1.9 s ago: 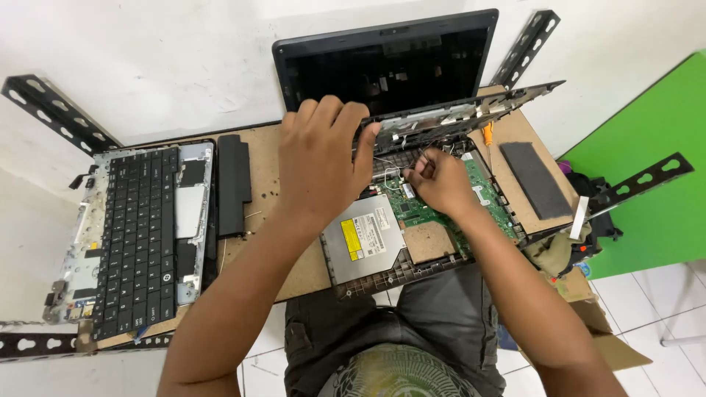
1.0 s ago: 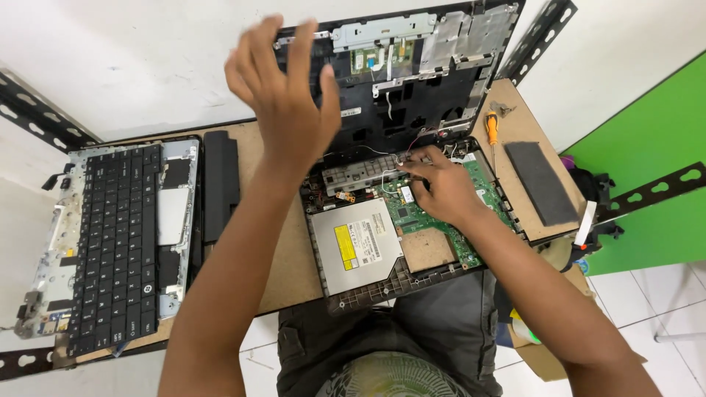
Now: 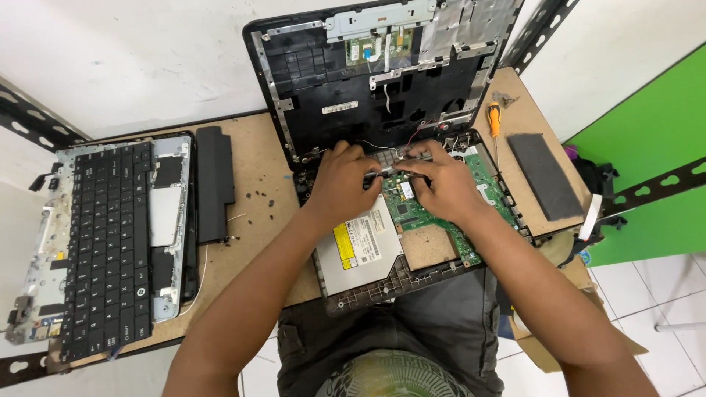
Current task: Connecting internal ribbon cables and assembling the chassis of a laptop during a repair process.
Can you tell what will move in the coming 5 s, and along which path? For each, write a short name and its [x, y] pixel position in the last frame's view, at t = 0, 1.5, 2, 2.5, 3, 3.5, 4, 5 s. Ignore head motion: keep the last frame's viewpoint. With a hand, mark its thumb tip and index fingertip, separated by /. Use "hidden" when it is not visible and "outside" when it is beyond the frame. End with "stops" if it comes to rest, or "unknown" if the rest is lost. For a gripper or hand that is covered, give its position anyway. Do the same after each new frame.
right hand: [419, 173]/[397, 169] [437, 156]/[424, 151] [420, 164]/[407, 160] [408, 176]/[391, 174] stops

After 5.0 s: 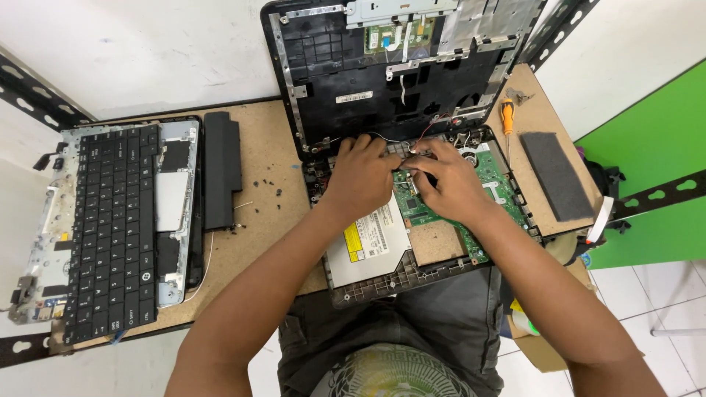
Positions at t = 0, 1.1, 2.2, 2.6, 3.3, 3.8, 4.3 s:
left hand: [386, 171]/[395, 169] [385, 169]/[392, 173] [388, 173]/[388, 170] [385, 173]/[386, 172] [370, 164]/[380, 158] [384, 167]/[382, 167] [387, 165]/[381, 169]

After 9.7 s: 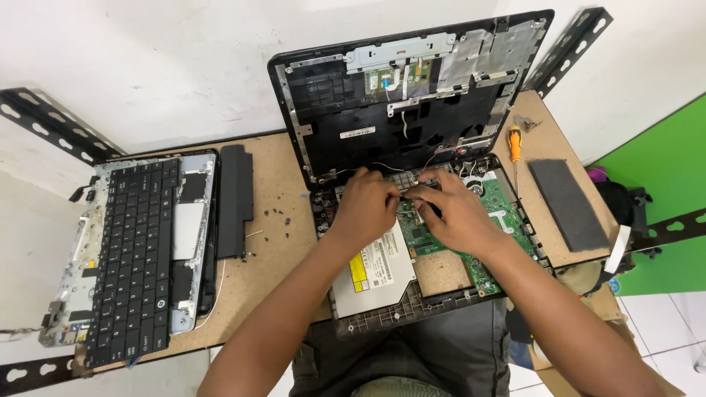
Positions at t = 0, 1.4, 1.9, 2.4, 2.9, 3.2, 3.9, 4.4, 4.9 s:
left hand: [393, 203]/[393, 204] [391, 200]/[391, 203] [390, 202]/[388, 203] [373, 187]/[382, 185] [382, 203]/[385, 203] [369, 184]/[377, 184] [381, 197]/[384, 200] [387, 205]/[386, 212] [387, 205]/[390, 210]

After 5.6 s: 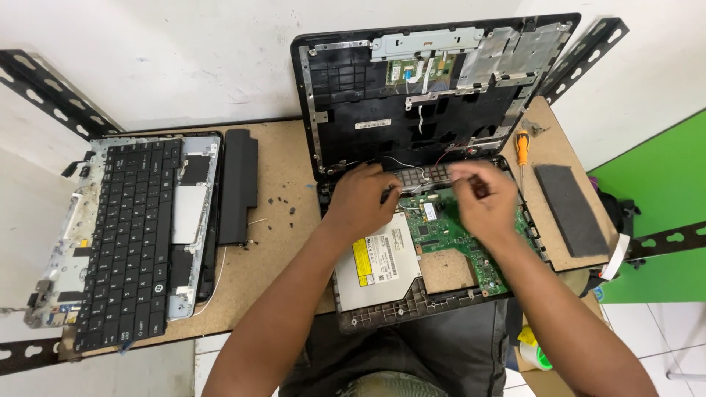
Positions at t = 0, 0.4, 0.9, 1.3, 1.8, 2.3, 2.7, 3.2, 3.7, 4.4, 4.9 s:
black laptop palm-rest top cover: [424, 98] [424, 98] [424, 107] [448, 137] [456, 149] [452, 148] [451, 146] [454, 145] [453, 146] [453, 147] [449, 208]
thin dark tweezers: [452, 181] [502, 150] [451, 160] [448, 169] [445, 172] [441, 177] [438, 188] [440, 192] hidden hidden [655, 336]
left hand: [397, 189]/[397, 192] [416, 103]/[417, 84] [388, 73]/[383, 41] [393, 124]/[404, 102] [381, 157]/[409, 143] [367, 150]/[400, 137] [386, 144]/[398, 131] [390, 144]/[399, 128] [390, 143]/[400, 129] [388, 145]/[397, 134] [389, 267]/[409, 249]
right hand: [456, 175]/[449, 168] [516, 157]/[509, 148] [422, 179]/[423, 184] [418, 193]/[426, 195] [421, 193]/[424, 194] [417, 198]/[427, 204] [423, 200]/[414, 201] [430, 205]/[420, 204] [427, 205]/[422, 208] [429, 205]/[426, 213] [583, 302]/[587, 301]

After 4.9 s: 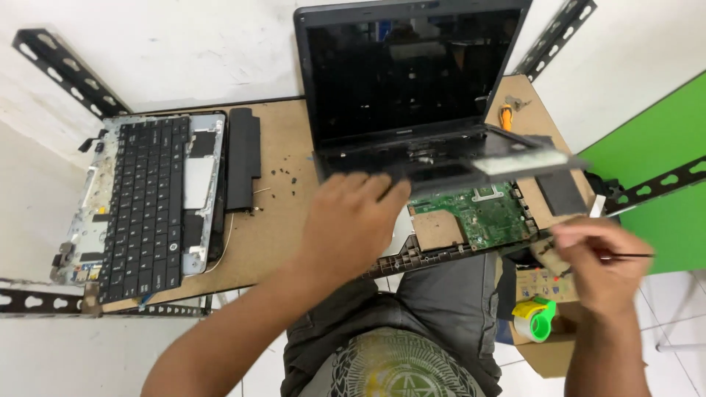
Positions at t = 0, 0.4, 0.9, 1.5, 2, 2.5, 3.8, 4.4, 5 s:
black laptop palm-rest top cover: [439, 161] [430, 198] [423, 198] stops
thin dark tweezers: [620, 256] [603, 217] [550, 214] [554, 216] [553, 217] stops
left hand: [387, 204]/[404, 187] [397, 264]/[393, 251] [398, 264]/[391, 261] [384, 244]/[372, 210] [401, 275]/[381, 228] [402, 277]/[391, 237] [446, 265]/[441, 216] [437, 232]/[422, 189] [439, 239]/[416, 185]
right hand: [560, 236]/[562, 233] [553, 214]/[553, 203] [527, 211]/[524, 209] [527, 218]/[527, 216] [527, 220]/[529, 222] [524, 221]/[528, 226] [527, 212]/[537, 233] [527, 213]/[535, 233] [525, 214]/[530, 232]

